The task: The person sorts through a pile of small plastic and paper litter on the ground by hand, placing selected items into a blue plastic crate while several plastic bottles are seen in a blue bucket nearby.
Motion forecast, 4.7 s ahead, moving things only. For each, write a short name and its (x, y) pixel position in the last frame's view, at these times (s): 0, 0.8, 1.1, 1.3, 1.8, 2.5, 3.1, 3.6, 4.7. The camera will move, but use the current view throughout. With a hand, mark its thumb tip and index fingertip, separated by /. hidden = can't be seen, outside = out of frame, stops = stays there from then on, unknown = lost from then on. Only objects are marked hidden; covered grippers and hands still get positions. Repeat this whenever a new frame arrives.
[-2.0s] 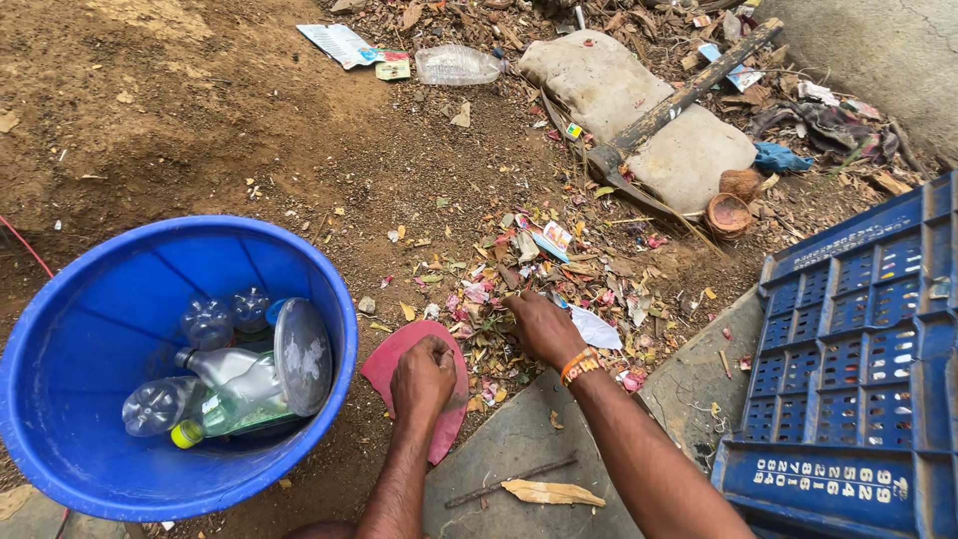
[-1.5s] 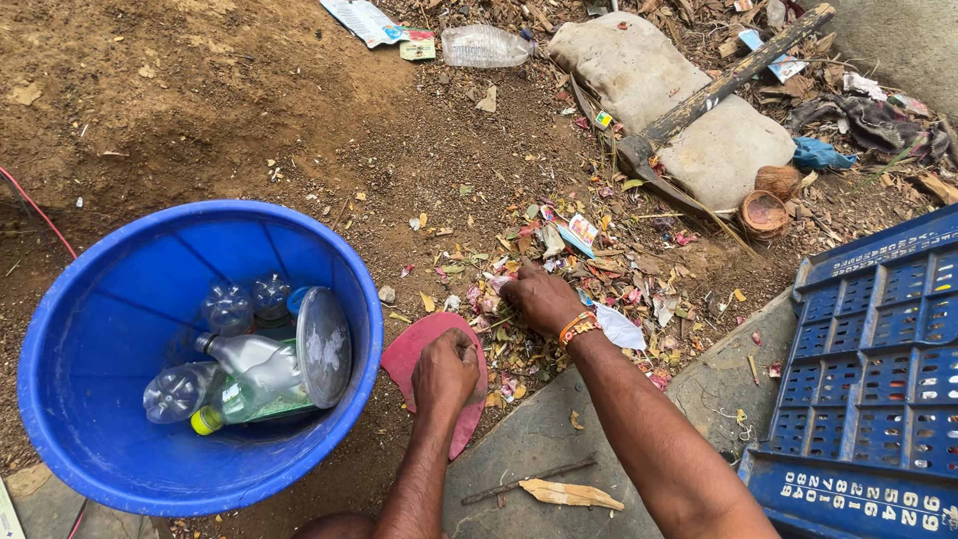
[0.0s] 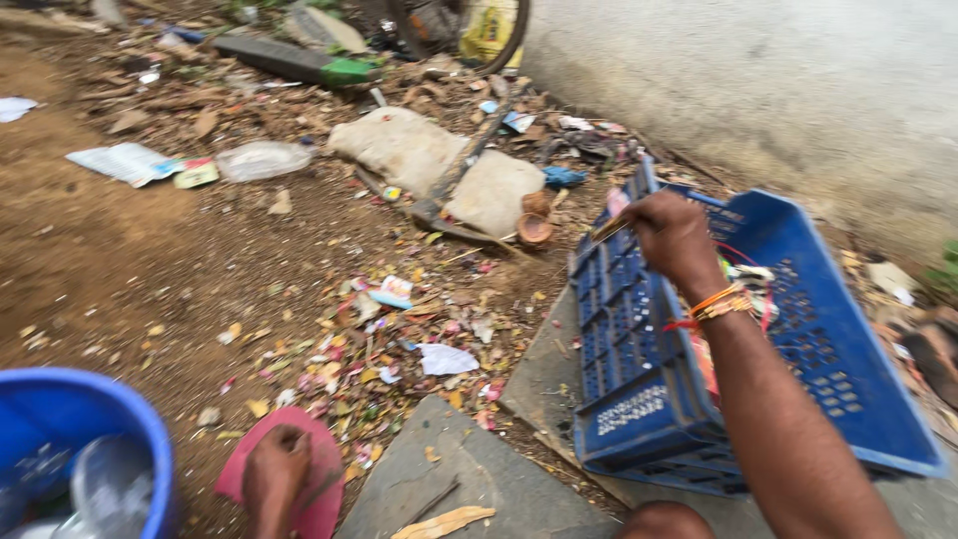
white paper piece: (446, 359) (446, 359) (446, 359) (446, 359) (436, 357) (454, 349) (687, 225) (702, 329) (702, 329)
left hand: (307, 435)/(299, 436) (303, 444)/(293, 443) (308, 438)/(300, 439) (316, 434)/(313, 428) (319, 437)/(322, 429) (316, 435)/(317, 428) (320, 436)/(318, 432) (318, 433)/(315, 425) (323, 426)/(328, 421)
right hand: (630, 219)/(628, 215) (745, 286)/(743, 280) (736, 246)/(736, 239) (587, 313)/(589, 304) (448, 364)/(449, 348) (468, 347)/(470, 340) (707, 240)/(716, 234) (617, 279)/(617, 270) (402, 313)/(390, 302)

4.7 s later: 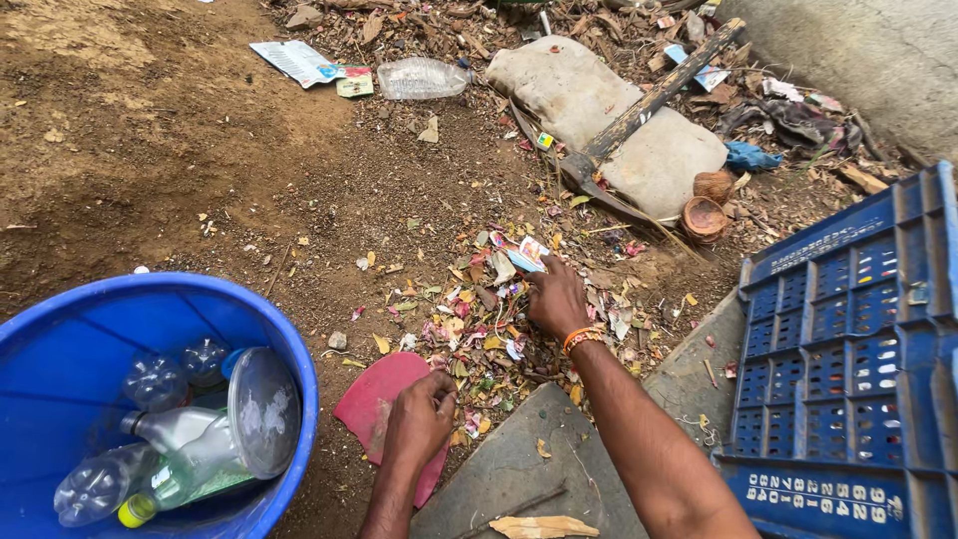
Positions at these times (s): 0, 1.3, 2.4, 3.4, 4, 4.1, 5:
light blue wrapper: (524, 262) (500, 261) (644, 310) outside stops
left hand: (447, 397)/(451, 392) (452, 402)/(455, 398) (438, 396)/(437, 387) (426, 394)/(422, 385) (438, 408)/(435, 402) (440, 406)/(438, 399) (450, 403)/(449, 399)
right hand: (540, 294)/(528, 278) (494, 269)/(514, 264) (652, 326)/(652, 314) outside (618, 404)/(613, 397) (590, 381)/(589, 375) (504, 268)/(517, 257)

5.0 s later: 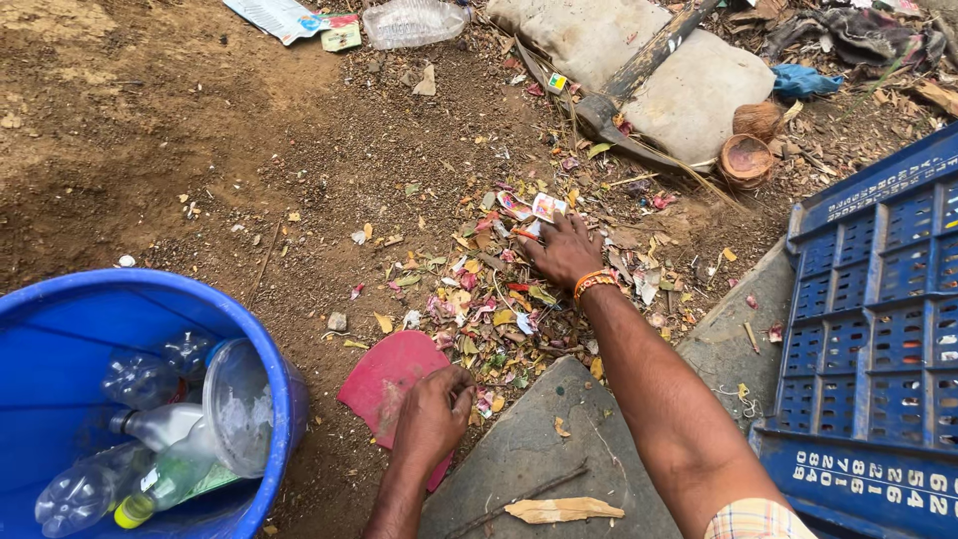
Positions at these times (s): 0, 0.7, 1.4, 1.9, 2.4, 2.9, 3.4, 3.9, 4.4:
colourful printed white sachet: (549, 208) (646, 168) outside outside stops
crumpled beige paper scrap: (647, 284) (647, 284) (647, 284) (647, 284) (647, 284) (647, 284) (647, 284) (640, 272) (940, 254)
left hand: (469, 392)/(469, 388) (459, 392)/(458, 387) (453, 402)/(451, 392) (456, 417)/(453, 408) (574, 301)/(570, 290) (563, 286)/(560, 258) (595, 290)/(603, 245) (612, 263)/(608, 245) (865, 215)/(859, 202)
right hand: (525, 241)/(541, 227) (615, 247)/(650, 196) outside (663, 440)/(655, 424) (609, 447)/(601, 426) (598, 426)/(587, 405) (594, 422)/(587, 404) (600, 420)/(588, 401) (587, 417)/(581, 397)

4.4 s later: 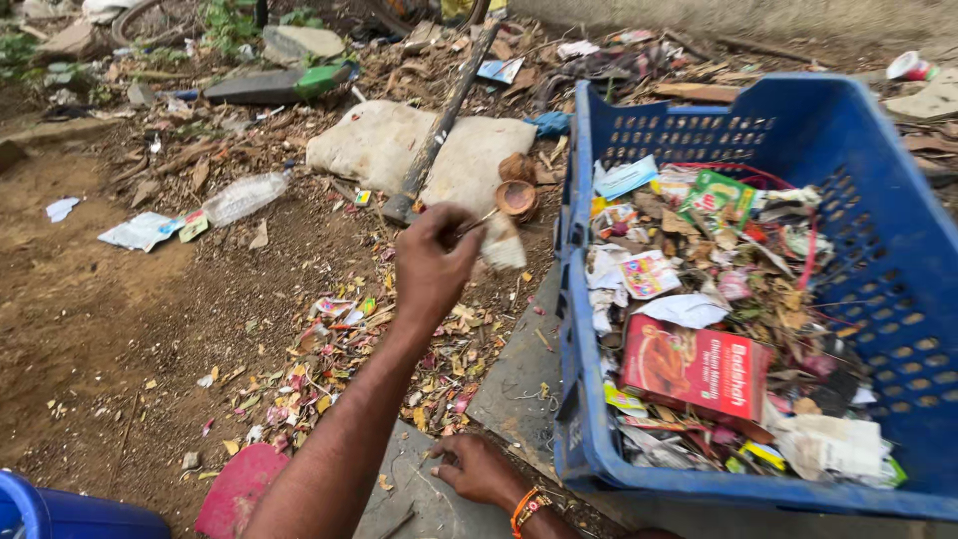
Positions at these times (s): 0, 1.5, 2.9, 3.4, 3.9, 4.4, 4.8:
crumpled beige paper scrap: (503, 244) (652, 307) (652, 307) (652, 307) (652, 307) hidden hidden
small pale pink wrapper: hidden (446, 330) (474, 252) (654, 321) hidden hidden hidden
left hand: (478, 231)/(475, 223) (425, 350)/(430, 338) (474, 259)/(465, 251) (537, 273)/(522, 228) (297, 501)/(291, 490) (311, 470)/(312, 461) (318, 462)/(321, 454)
right hand: (435, 473)/(435, 456) (463, 434)/(462, 417) (460, 433)/(462, 421) (473, 442)/(473, 427) (480, 468)/(474, 454) (421, 468)/(421, 462) (358, 401)/(360, 375)

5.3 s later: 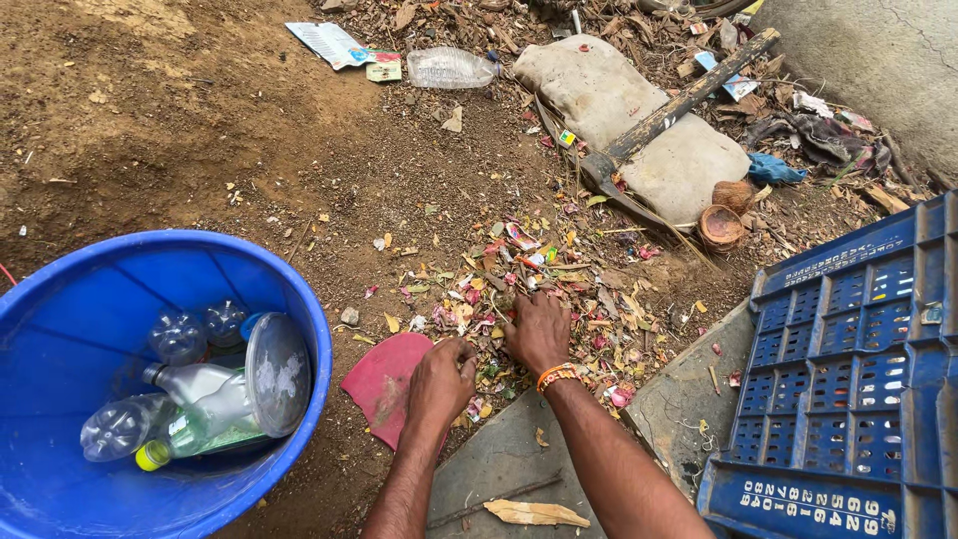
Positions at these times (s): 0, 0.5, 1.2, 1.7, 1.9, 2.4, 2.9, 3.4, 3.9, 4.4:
orange and clear wrapper: (524, 299) (567, 318) (857, 313) outside hidden hidden hidden hidden hidden hidden
left hand: (470, 362)/(469, 356) (465, 363)/(467, 358) (453, 365)/(451, 356) (450, 369)/(450, 363) (453, 369)/(450, 360) (464, 370)/(465, 363) stops
right hand: (507, 327)/(518, 313) (567, 329)/(573, 321) (867, 328)/(874, 324) outside outside (712, 394)/(714, 382) (547, 378)/(559, 354) (545, 364)/(549, 351) (573, 360)/(577, 353) (550, 359)/(563, 361)

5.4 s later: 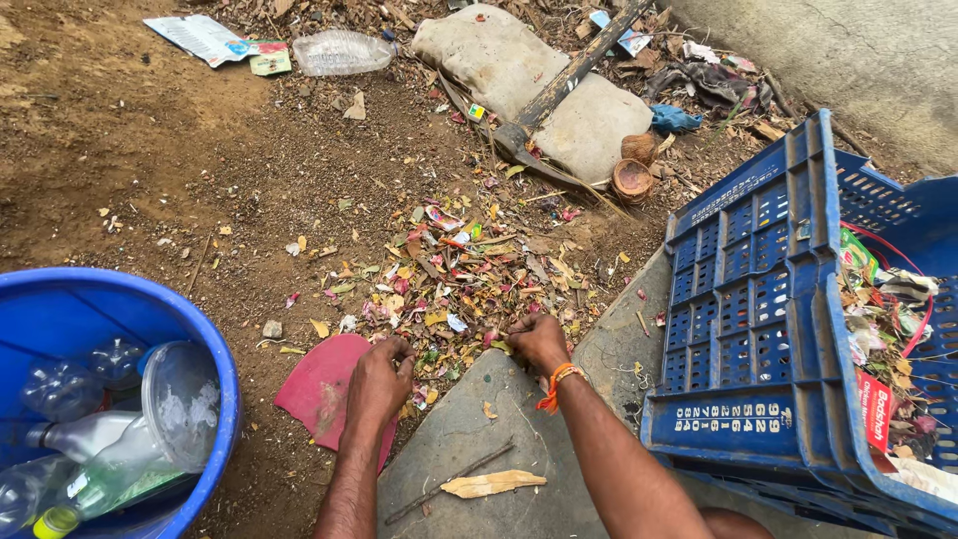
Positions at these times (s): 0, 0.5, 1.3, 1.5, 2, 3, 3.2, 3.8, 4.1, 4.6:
small brownish litter scrap: (509, 338) (619, 277) hidden hidden hidden hidden hidden hidden hidden hidden
pinch of small litter bits: hidden hidden hidden hidden hidden hidden hidden (531, 347) (531, 348) (581, 313)
right hand: (507, 338)/(513, 337) (633, 280)/(637, 274) (913, 261)/(924, 248) (759, 303)/(764, 288) (561, 383)/(560, 377) (557, 347)/(550, 335) (536, 369)/(534, 329) (536, 355)/(533, 337) (540, 357)/(532, 346) (580, 327)/(578, 320)

